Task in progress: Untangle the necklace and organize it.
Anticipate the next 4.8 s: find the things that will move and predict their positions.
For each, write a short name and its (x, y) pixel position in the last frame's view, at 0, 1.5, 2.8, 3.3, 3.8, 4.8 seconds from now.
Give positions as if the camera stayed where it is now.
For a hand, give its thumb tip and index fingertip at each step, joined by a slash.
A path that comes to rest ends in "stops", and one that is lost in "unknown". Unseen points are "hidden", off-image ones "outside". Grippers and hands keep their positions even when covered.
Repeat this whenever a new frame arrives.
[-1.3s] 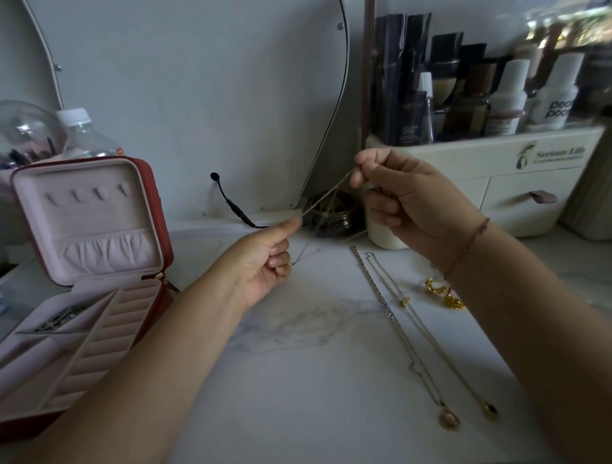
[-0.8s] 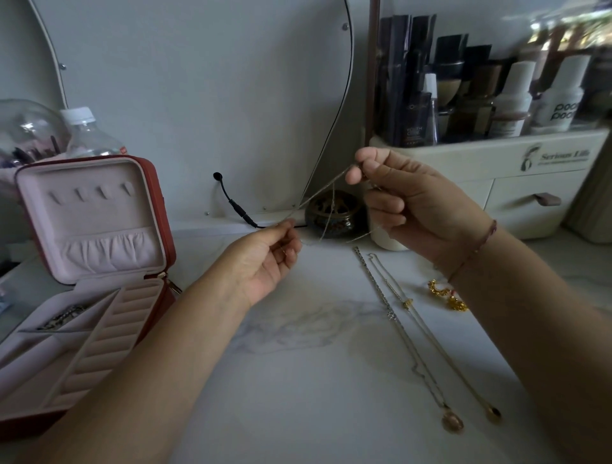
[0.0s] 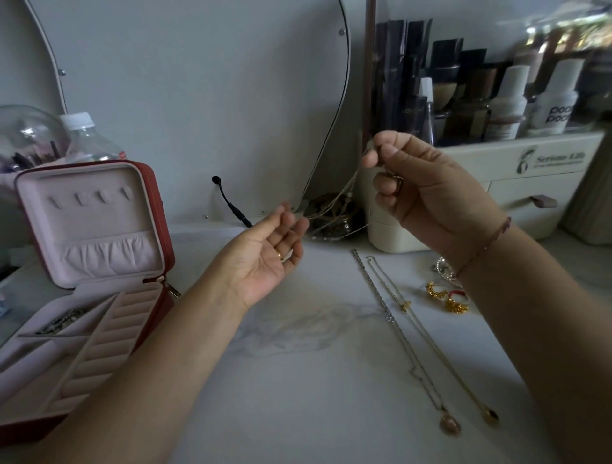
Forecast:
thin silver chain necklace: (335, 201) (321, 206) (324, 258) (320, 256) (328, 249) (326, 259)
left hand: (286, 209)/(290, 206) (255, 221)/(250, 234) (322, 220)/(334, 225) (315, 223)/(321, 221) (322, 218)/(326, 221) (324, 224)/(327, 218)
right hand: (379, 150)/(375, 143) (362, 181)/(355, 178) (326, 212)/(319, 203) (324, 217)/(325, 215) (335, 206)/(329, 202) (325, 214)/(327, 215)

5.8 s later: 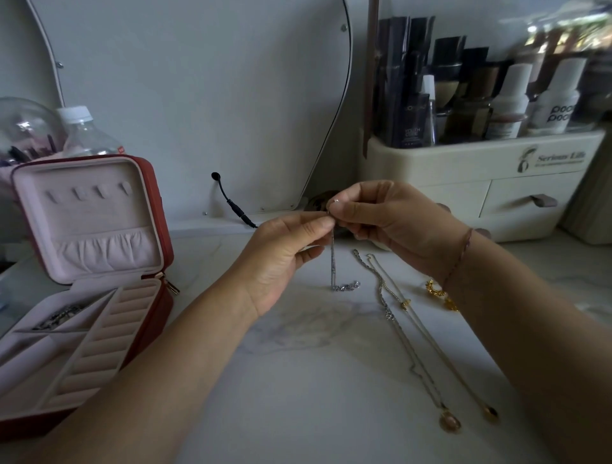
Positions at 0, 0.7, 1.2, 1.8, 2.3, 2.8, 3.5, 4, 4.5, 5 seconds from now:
thin silver chain necklace: (333, 256) (334, 256) (331, 258) (333, 256) (323, 252) (332, 254) (310, 199) (325, 236) (314, 236) (331, 258)
left hand: (329, 223)/(336, 223) (333, 225)/(339, 222) (330, 228)/(333, 227) (329, 232)/(335, 230) (313, 216)/(317, 217) (328, 222)/(334, 231) (239, 179)/(238, 199) (247, 184)/(255, 201) (261, 221)/(247, 238) (335, 227)/(339, 222)
right hand: (333, 211)/(330, 213) (329, 208)/(329, 211) (324, 216)/(326, 216) (328, 206)/(331, 207) (330, 207)/(327, 208) (332, 208)/(335, 215) (353, 189)/(353, 198) (358, 185)/(357, 192) (346, 185)/(346, 189) (325, 204)/(327, 207)

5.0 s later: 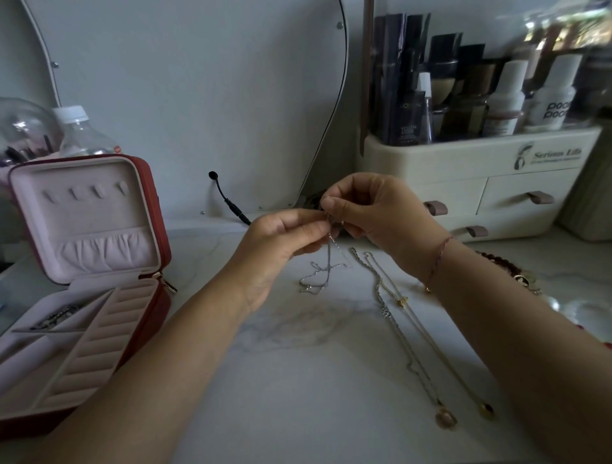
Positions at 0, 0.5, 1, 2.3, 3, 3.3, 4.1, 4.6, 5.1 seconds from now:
thin silver chain necklace: (328, 256) (330, 257) (322, 256) (333, 248) (331, 255) (329, 252) (332, 254) (326, 246) (317, 249)
left hand: (331, 225)/(336, 220) (323, 226)/(329, 226) (319, 232)/(335, 233) (308, 208)/(318, 217) (329, 226)/(331, 232) (322, 230)/(330, 227) (332, 223)/(338, 231) (322, 218)/(332, 214) (316, 219)/(323, 221)
right hand: (322, 202)/(324, 205) (319, 206)/(322, 208) (313, 210)/(315, 212) (327, 197)/(330, 200) (318, 208)/(318, 210) (313, 209)/(311, 213) (320, 202)/(321, 207) (332, 190)/(319, 209) (316, 220)/(315, 222)

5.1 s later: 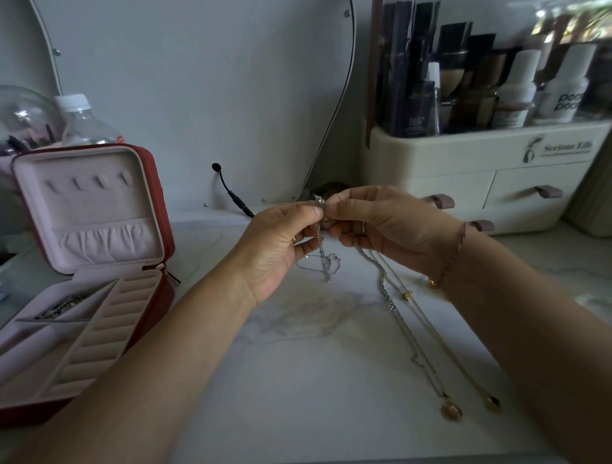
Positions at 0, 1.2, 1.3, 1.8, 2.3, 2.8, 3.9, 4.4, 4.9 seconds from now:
left hand: (321, 211)/(329, 213) (312, 206)/(316, 205) (314, 206)/(318, 205) (323, 211)/(320, 217) (322, 214)/(318, 220) (329, 214)/(332, 214) (322, 212)/(321, 216) (314, 205)/(309, 202) (319, 203)/(310, 191)
right hand: (322, 212)/(320, 214) (327, 204)/(331, 207) (327, 205)/(329, 207) (327, 207)/(329, 208) (323, 215)/(324, 217) (321, 215)/(322, 221) (317, 211)/(323, 213) (322, 209)/(330, 206) (320, 207)/(316, 213)

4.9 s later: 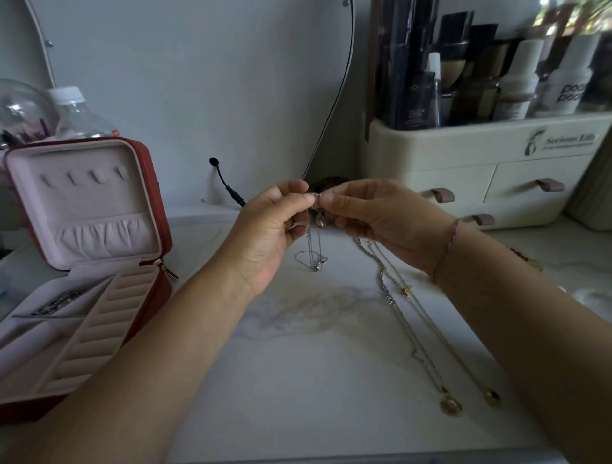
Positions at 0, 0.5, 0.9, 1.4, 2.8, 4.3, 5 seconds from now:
thin silver chain necklace: (315, 232) (323, 233) (315, 231) (314, 233) (324, 227) (338, 236) (330, 216)
left hand: (317, 197)/(308, 185) (316, 217)/(324, 190) (307, 207)/(312, 183) (313, 208)/(314, 185) (332, 208)/(332, 197) (323, 193)/(319, 213) (310, 231)/(306, 227)
right hand: (318, 201)/(314, 208) (325, 207)/(323, 204) (323, 215)/(328, 208) (318, 215)/(317, 216) (334, 194)/(329, 199) (336, 184)/(339, 201) (339, 171)/(346, 188)

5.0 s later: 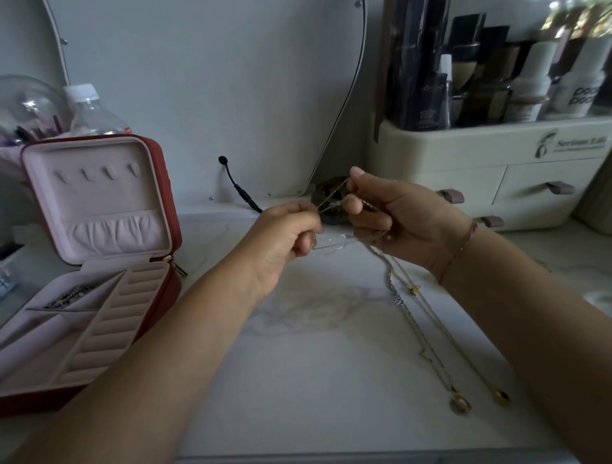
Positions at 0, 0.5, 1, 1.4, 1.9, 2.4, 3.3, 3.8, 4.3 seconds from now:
thin silver chain necklace: (339, 215) (374, 215) (374, 227) (328, 206) (332, 215) (347, 216) (350, 245) (318, 233) (336, 242)
left hand: (319, 230)/(316, 226) (305, 233)/(318, 218) (324, 196)/(320, 208) (264, 166)/(261, 179) (282, 218)/(283, 226) (271, 211)/(268, 238) (354, 263)/(366, 245) (321, 196)/(336, 202) (330, 214)/(336, 207)
right hand: (350, 171)/(357, 188) (369, 150)/(373, 168) (365, 152)/(372, 172) (362, 154)/(367, 170) (366, 144)/(363, 151) (370, 143)/(371, 161) (341, 172)/(352, 187) (339, 186)/(337, 208) (332, 205)/(328, 203)

